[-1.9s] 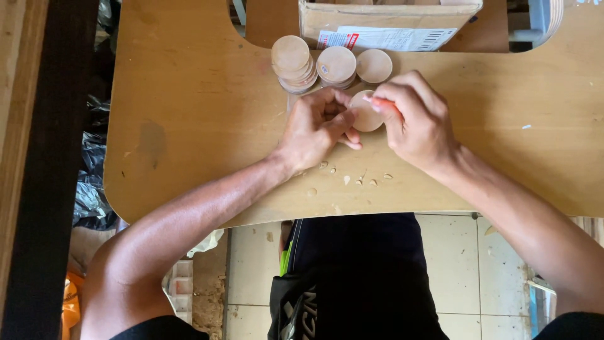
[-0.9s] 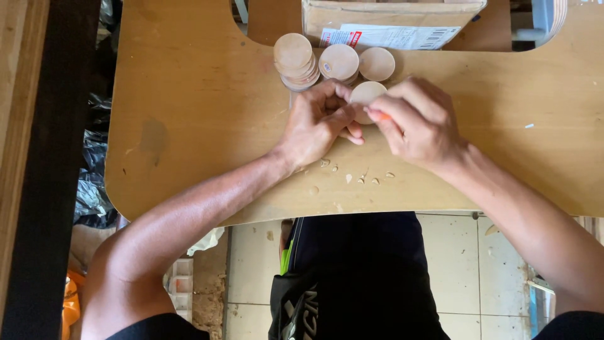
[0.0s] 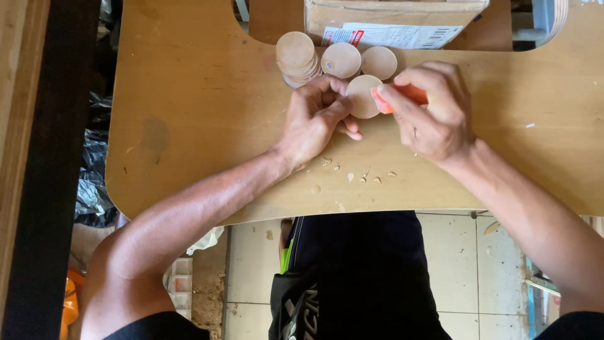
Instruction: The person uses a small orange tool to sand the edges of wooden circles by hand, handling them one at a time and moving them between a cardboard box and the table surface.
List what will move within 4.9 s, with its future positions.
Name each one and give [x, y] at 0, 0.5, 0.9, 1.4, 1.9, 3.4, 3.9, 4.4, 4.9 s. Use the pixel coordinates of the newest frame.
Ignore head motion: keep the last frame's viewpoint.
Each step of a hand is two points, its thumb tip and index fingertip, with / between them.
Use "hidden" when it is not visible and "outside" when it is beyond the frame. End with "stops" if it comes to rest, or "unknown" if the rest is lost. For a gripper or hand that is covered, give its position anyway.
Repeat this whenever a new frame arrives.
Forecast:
small orange sanding tool: [396, 97] [387, 104] [386, 106] [395, 90] [394, 81] [391, 96] [399, 81] [387, 97] [396, 81]
right hand: [384, 90]/[382, 85] [373, 97]/[376, 117] [372, 99]/[372, 113] [394, 111]/[380, 81] [400, 83]/[397, 79] [370, 120]/[365, 118] [382, 99]/[379, 99] [363, 125]/[360, 126] [379, 97]/[378, 103]

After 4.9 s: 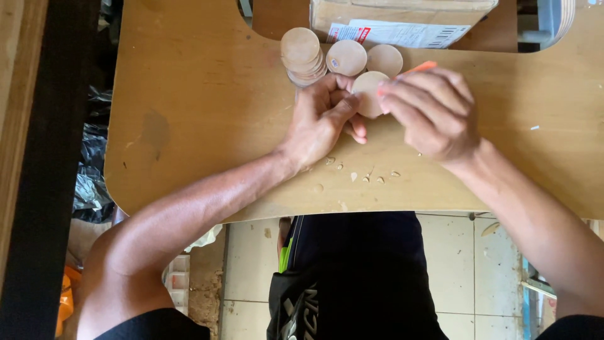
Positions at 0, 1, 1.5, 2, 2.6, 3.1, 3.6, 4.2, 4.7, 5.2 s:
round wooden disc: [371, 93] [363, 101] [370, 98] [372, 104] [371, 114] [374, 109] [379, 106] [370, 92] [371, 98] [367, 94]
small orange sanding tool: [404, 77] [391, 96] [406, 73] [406, 80] [388, 93] [391, 85] [386, 100] [398, 87] [410, 79] [398, 93]
left hand: [359, 96]/[360, 100] [345, 88]/[360, 90] [368, 100]/[378, 103] [374, 108]/[375, 114] [378, 135]/[387, 116] [381, 129]/[382, 117] [383, 124]/[385, 114] [374, 110]/[371, 107] [373, 114]/[380, 105] [369, 110]/[374, 93]
right hand: [386, 94]/[385, 99] [377, 119]/[371, 122] [396, 93]/[385, 96] [392, 97]/[388, 101] [377, 117]/[374, 124] [378, 105]/[372, 107] [401, 94]/[386, 102] [391, 103]/[385, 111] [398, 97]/[391, 101] [383, 116]/[378, 120]

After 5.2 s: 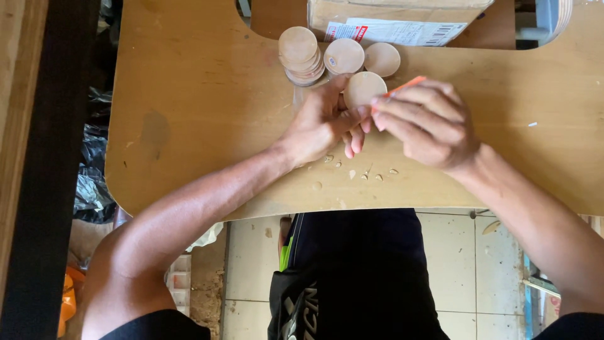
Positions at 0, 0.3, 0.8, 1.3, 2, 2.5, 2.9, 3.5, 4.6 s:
round wooden disc: [365, 93] [376, 103] [375, 107] [376, 108] [378, 107] [379, 109] [378, 107] [376, 108] [374, 97]
small orange sanding tool: [395, 92] [397, 89] [391, 91] [388, 94] [381, 101] [384, 100] [376, 106] [367, 122] [385, 99]
left hand: [367, 109]/[372, 92] [373, 120]/[380, 80] [375, 128]/[384, 81] [379, 129]/[387, 86] [378, 126]/[386, 87] [380, 128]/[388, 90] [375, 128]/[386, 84] [373, 131]/[391, 98] [369, 115]/[377, 73]
right hand: [380, 114]/[376, 119] [396, 94]/[385, 100] [382, 113]/[376, 120] [374, 112]/[374, 117] [397, 93]/[381, 98] [392, 93]/[384, 98] [382, 107]/[373, 113] [368, 117]/[367, 120] [395, 96]/[383, 103]

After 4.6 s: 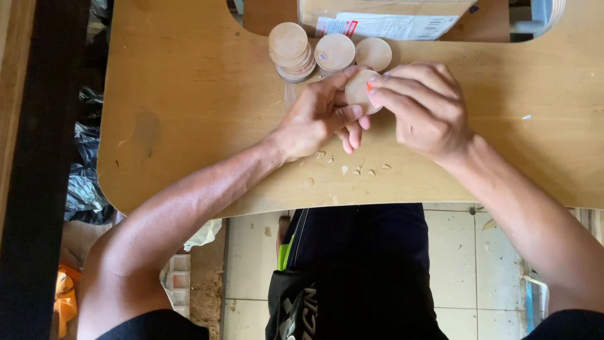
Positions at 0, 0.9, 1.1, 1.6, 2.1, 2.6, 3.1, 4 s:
round wooden disc: [364, 92] [355, 87] [356, 88] [355, 91] [355, 89] [354, 90] [353, 90] [352, 85]
small orange sanding tool: [374, 93] [384, 86] [388, 77] [386, 87] [387, 79] [387, 78] [381, 91] [382, 84]
left hand: [360, 110]/[368, 68] [339, 84]/[356, 68] [340, 84]/[357, 69] [339, 87]/[356, 73] [337, 86]/[355, 72] [338, 87]/[356, 72] [337, 85]/[355, 78] [342, 94]/[356, 89]
right hand: [383, 89]/[372, 97] [371, 107]/[365, 111] [380, 93]/[370, 96] [377, 107]/[365, 110] [377, 98]/[367, 103] [375, 98]/[367, 100] [369, 110]/[361, 115] [369, 103]/[361, 107]

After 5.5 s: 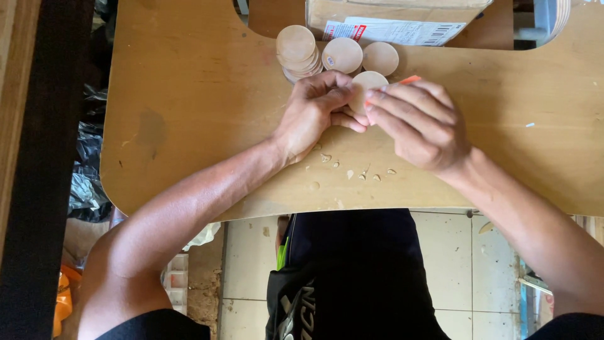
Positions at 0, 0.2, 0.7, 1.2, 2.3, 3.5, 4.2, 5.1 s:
small orange sanding tool: [390, 93] [390, 86] [378, 94] [376, 92] [370, 93] [373, 89] [385, 91] [417, 111]
left hand: [354, 88]/[362, 95] [354, 92]/[363, 96] [356, 95]/[356, 100] [363, 105]/[368, 101] [354, 96]/[372, 94] [352, 97]/[370, 97] [348, 96]/[366, 90] [351, 92]/[366, 89]
right hand: [380, 109]/[367, 111] [388, 101]/[371, 101] [388, 90]/[377, 96] [380, 98]/[366, 104] [388, 90]/[372, 93] [389, 83]/[374, 88] [386, 103]/[374, 112] [367, 117]/[398, 70]

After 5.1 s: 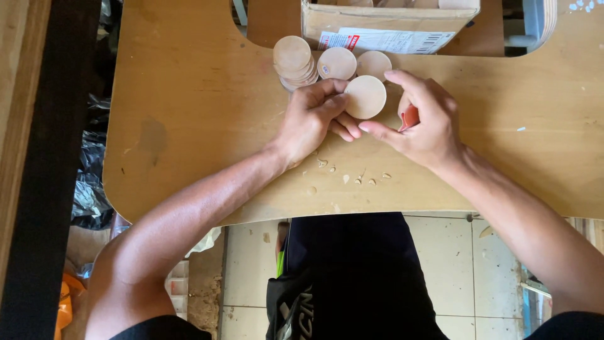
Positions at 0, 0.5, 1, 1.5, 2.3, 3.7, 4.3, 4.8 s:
round wooden disc: [364, 96] [376, 85] [376, 66] stops
small orange sanding tool: [410, 116] [414, 102] [409, 82] [407, 82] [407, 83] [405, 92] stops
left hand: [346, 98]/[361, 95] [347, 97]/[360, 89] [425, 268]/[494, 287] [449, 284]/[487, 332] [444, 151]/[492, 172] [376, 4]/outside outside outside
right hand: [362, 122]/[391, 77] [374, 109]/[390, 70] [374, 87]/[391, 58] [371, 91]/[394, 56] [370, 95]/[394, 61] [369, 103]/[392, 67] stops

